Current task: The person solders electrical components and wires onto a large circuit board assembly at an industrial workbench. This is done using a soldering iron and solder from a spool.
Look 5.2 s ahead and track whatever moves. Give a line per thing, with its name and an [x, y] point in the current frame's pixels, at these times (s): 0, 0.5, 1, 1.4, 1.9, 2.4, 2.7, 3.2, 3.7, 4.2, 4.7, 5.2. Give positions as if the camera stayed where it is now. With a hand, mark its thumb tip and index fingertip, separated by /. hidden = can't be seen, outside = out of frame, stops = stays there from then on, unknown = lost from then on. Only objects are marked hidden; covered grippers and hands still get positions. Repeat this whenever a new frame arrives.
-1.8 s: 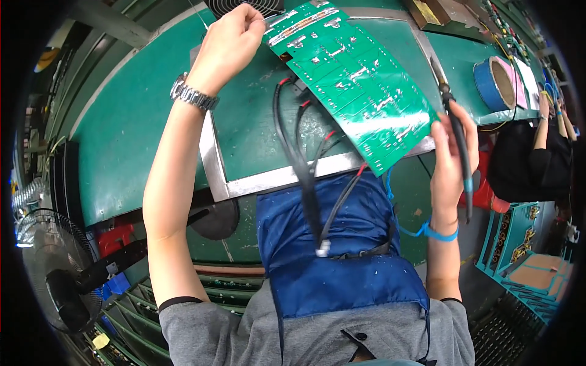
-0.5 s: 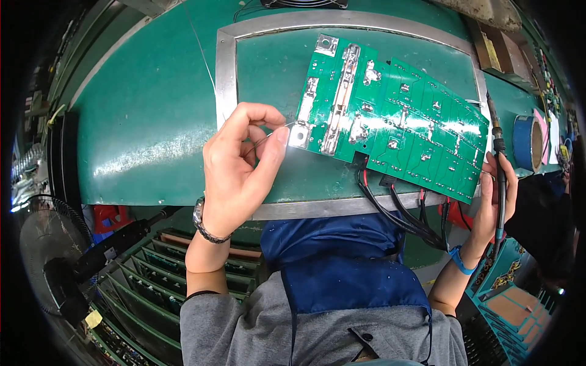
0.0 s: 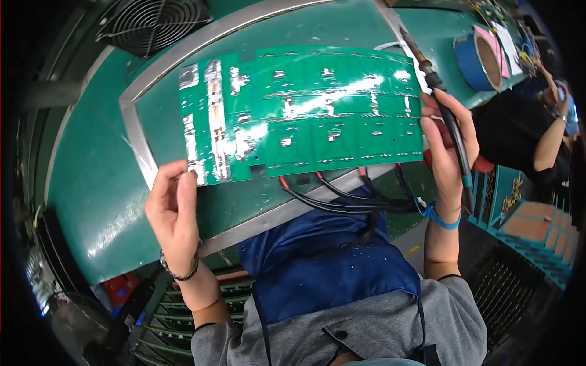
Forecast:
large green circuit board with cables: [307, 112] [322, 109] [326, 109] [322, 109] [319, 112] [310, 109] [307, 110] [298, 108] stops
soldering iron: [444, 110] [442, 113] [444, 117] [442, 113] [441, 108] [440, 104] [440, 105] [440, 100] [442, 95] stops
thin silver solder wire: [117, 145] [124, 139] [123, 141] [116, 139] [112, 141] [105, 137] [105, 140] [108, 149] [107, 154] [106, 130] stops
left hand: [188, 174]/[191, 167] [182, 174]/[194, 176] [176, 174]/[192, 172] [176, 175]/[194, 175] [177, 174]/[198, 181] [182, 175]/[206, 182] [185, 175]/[206, 186] [190, 177]/[208, 191] [196, 171]/[207, 170] [191, 162]/[178, 128] [211, 157]/[209, 124] [201, 151]/[202, 131]

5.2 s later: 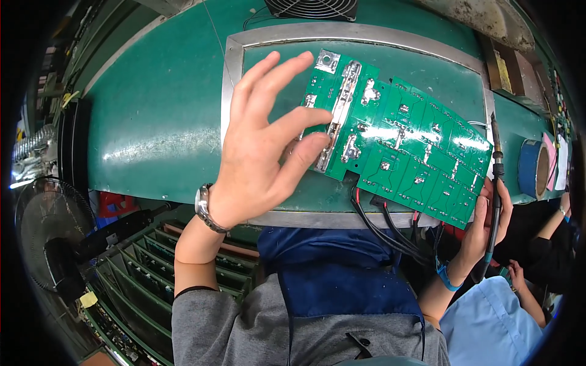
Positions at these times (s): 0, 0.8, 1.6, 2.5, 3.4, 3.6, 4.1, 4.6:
large green circuit board with cables: [394, 137] [394, 137] [399, 157] [392, 190] [436, 221] [431, 216] [412, 204] [404, 197]
soldering iron: [498, 181] [501, 171] [509, 175] [498, 210] [510, 217] [506, 212] [502, 211] [503, 205]
left hand: [311, 132]/[318, 114] [288, 89]/[284, 54] [304, 125]/[310, 75] [271, 236]/[207, 143] [500, 208]/[476, 201] [504, 201]/[481, 194] [491, 203]/[472, 194] [509, 206]/[472, 194]
right hand: [482, 198]/[499, 181] [488, 189]/[503, 169] [490, 174]/[509, 156] [476, 224]/[502, 189] [477, 233]/[514, 201] [483, 231]/[510, 196] [489, 227]/[504, 193] [491, 222]/[505, 189]

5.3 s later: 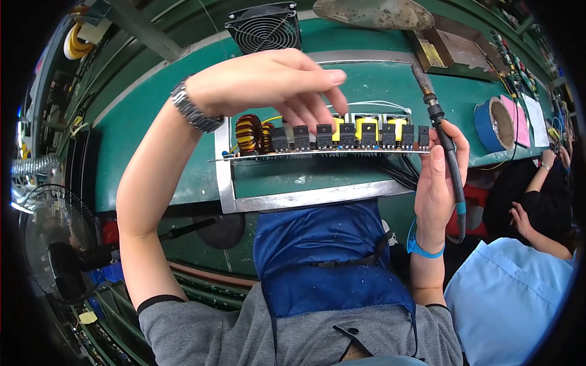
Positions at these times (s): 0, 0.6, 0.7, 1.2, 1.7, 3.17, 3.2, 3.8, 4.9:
large green circuit board with cables: [331, 139] [323, 135] [323, 135] [321, 135] [321, 132] [324, 128] [324, 127] [328, 117] [312, 105]
soldering iron: [443, 135] [443, 129] [444, 129] [443, 128] [444, 127] [443, 116] [444, 114] [448, 102] [481, 137]
thin silver solder wire: [216, 29] [216, 29] [216, 29] [216, 29] [216, 29] [216, 29] [216, 29] [216, 29] [292, 64]
left hand: [348, 75]/[339, 108] [308, 117]/[309, 123] [307, 117]/[308, 123] [289, 47]/[325, 99] [274, 25]/[339, 70] [242, 159]/[241, 146] [242, 157]/[241, 144] [251, 155]/[250, 140] [406, 145]/[405, 140]
right hand: [438, 148]/[444, 123] [443, 138]/[447, 116] [443, 138]/[447, 116] [443, 137]/[447, 114] [441, 131]/[443, 110] [439, 121]/[440, 98] [440, 119]/[441, 97] [440, 98]/[440, 82] [487, 146]/[480, 125]

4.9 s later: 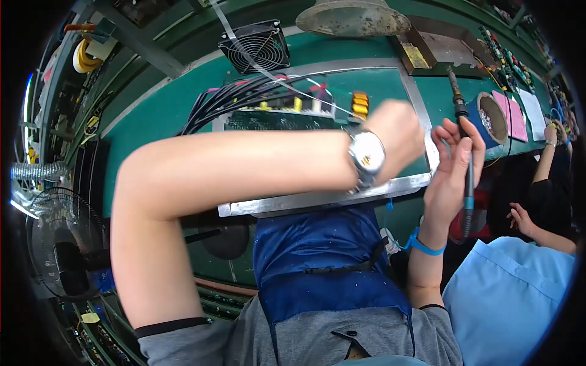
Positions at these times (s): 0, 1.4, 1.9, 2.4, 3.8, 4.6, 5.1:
large green circuit board with cables: [293, 114] [281, 118] [291, 130] [314, 137] [288, 128] [298, 129] [299, 131]
soldering iron: [464, 133] [410, 107] [421, 110] [420, 110] [419, 113] [415, 116] [415, 117]
thin silver solder wire: [275, 78] [314, 66] [342, 62] [345, 61] [340, 68] [337, 75] [327, 73]
left hand: [386, 147]/[384, 141] [207, 103]/[211, 118] [218, 114]/[223, 123] [198, 110]/[217, 114] [252, 78]/[277, 97] [335, 102]/[331, 116] [319, 110]/[315, 118]
right hand: [470, 141]/[463, 121] [405, 113]/[410, 98] [420, 114]/[423, 101] [421, 115]/[423, 102] [416, 115]/[417, 100] [409, 113]/[410, 98] [408, 118]/[409, 103]

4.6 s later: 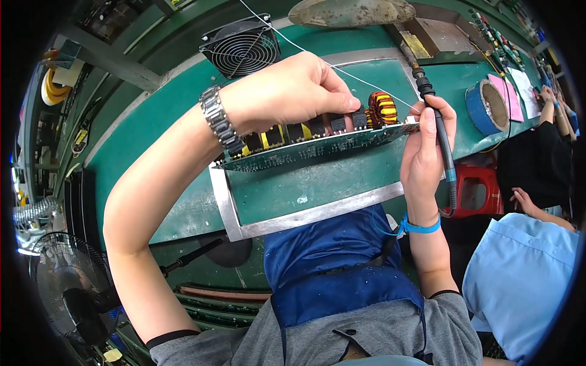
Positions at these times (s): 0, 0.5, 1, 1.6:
left hand: [360, 106]/[352, 121] [344, 117]/[336, 124] [345, 106]/[340, 123] [326, 103]/[333, 106]

